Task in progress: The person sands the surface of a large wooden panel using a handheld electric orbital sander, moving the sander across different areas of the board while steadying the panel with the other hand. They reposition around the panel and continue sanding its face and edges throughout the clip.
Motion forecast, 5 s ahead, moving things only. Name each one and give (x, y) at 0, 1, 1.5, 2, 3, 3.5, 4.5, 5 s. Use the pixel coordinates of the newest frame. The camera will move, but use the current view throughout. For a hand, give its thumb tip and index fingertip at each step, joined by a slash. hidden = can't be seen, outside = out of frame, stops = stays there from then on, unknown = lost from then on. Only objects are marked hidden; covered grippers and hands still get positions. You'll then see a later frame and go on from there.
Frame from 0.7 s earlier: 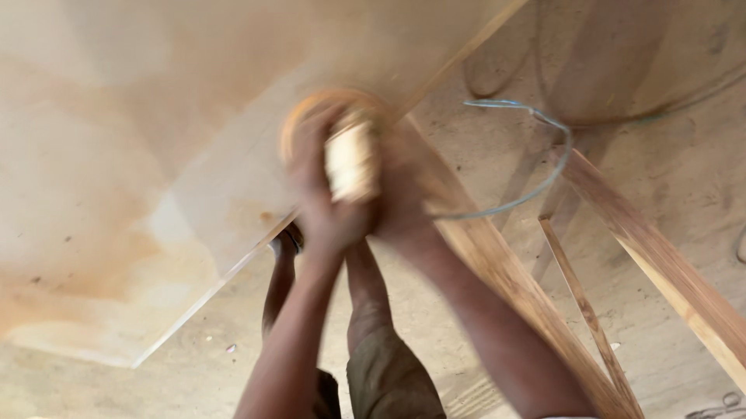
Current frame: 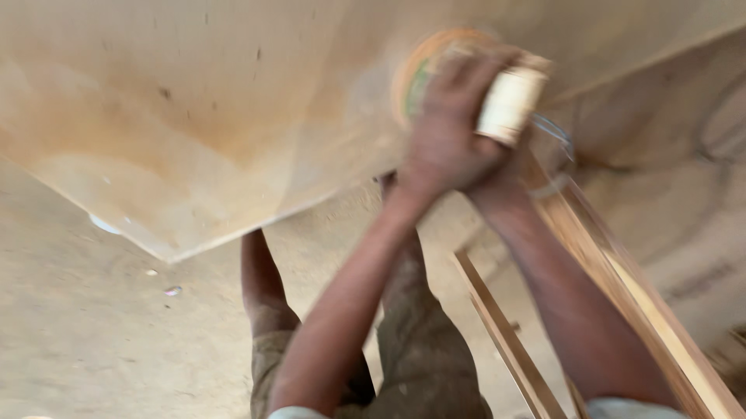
electric sander with orange disc and cream handle: (476, 91) (177, 251) outside outside hidden (149, 201) hidden outside
left hand: (513, 122)/(513, 61) (149, 268)/(138, 235) outside outside unknown
right hand: (448, 154)/(477, 115) (219, 263)/(200, 226) outside outside unknown

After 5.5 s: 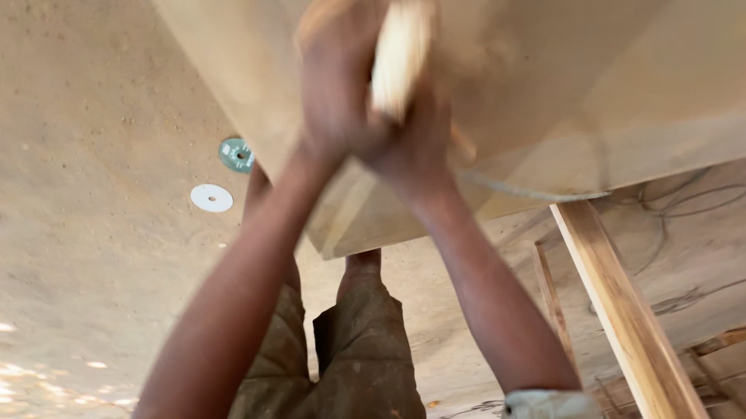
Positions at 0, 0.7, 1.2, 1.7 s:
electric sander with orange disc and cream handle: (382, 49) (482, 176) (547, 59) (393, 151)
left hand: (421, 125)/(423, 69) (510, 201)/(519, 172) (550, 135)/(594, 64) (416, 161)/(423, 106)
right hand: (355, 106)/(388, 68) (446, 195)/(472, 177) (492, 112)/(528, 97) (377, 165)/(398, 135)

